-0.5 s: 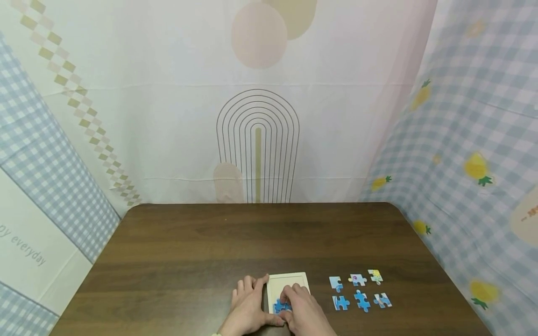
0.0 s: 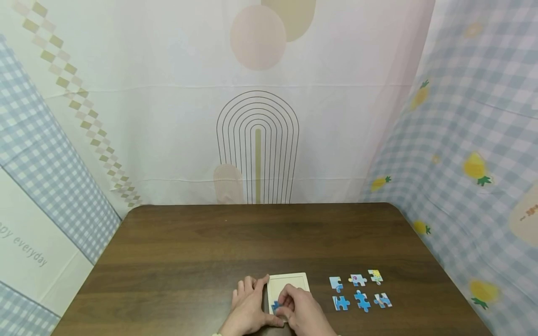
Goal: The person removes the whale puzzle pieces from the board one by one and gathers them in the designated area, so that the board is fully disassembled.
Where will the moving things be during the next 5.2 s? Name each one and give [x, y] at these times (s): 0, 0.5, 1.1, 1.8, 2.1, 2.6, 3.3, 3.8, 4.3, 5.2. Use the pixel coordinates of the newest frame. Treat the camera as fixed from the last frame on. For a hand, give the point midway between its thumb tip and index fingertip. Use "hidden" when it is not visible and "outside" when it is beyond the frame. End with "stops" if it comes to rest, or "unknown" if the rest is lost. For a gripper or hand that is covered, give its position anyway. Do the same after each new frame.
blue left-corner puzzle piece: [277, 306] [303, 302] [341, 324] [343, 327] [343, 327] [342, 328] hidden hidden [346, 330] [346, 330]
right hand: [279, 308] [304, 301] [343, 320] [346, 326] [346, 328] [347, 328] [315, 311] [300, 311] [297, 311] [284, 309]

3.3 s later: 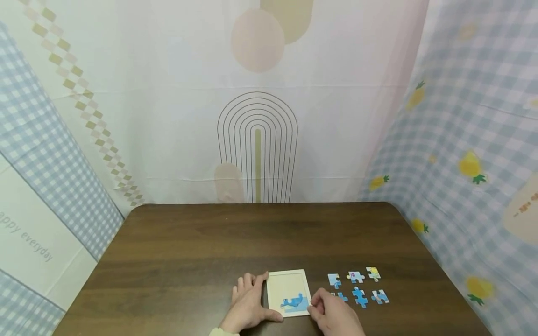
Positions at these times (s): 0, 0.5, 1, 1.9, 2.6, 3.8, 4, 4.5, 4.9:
right hand: [313, 306] [299, 306] [296, 306] [283, 304] [288, 304] stops

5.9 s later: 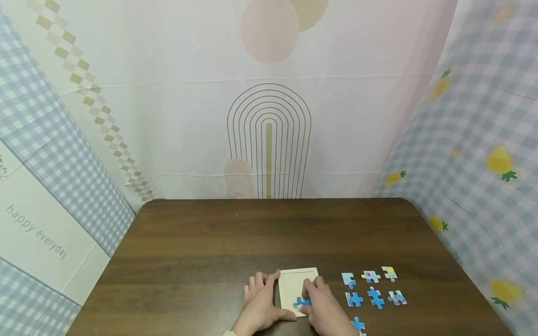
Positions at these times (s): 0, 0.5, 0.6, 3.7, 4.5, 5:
blue and white edge puzzle piece: [303, 302] [303, 303] [303, 303] hidden [380, 326] [381, 326]

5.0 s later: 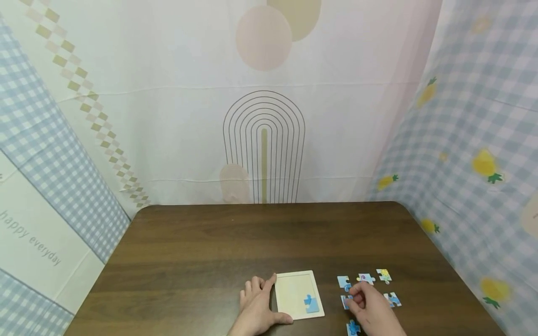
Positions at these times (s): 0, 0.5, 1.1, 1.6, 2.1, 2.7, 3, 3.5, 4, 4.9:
blue right-corner puzzle piece: [311, 304] [311, 304] [310, 302] [310, 303] [311, 303] [312, 303] [313, 303] [313, 302] [328, 298] [407, 326]
right hand: [349, 298] [315, 293] [308, 302] [311, 305] [312, 305] [313, 305] [314, 305] [315, 304] [331, 299] [404, 322]

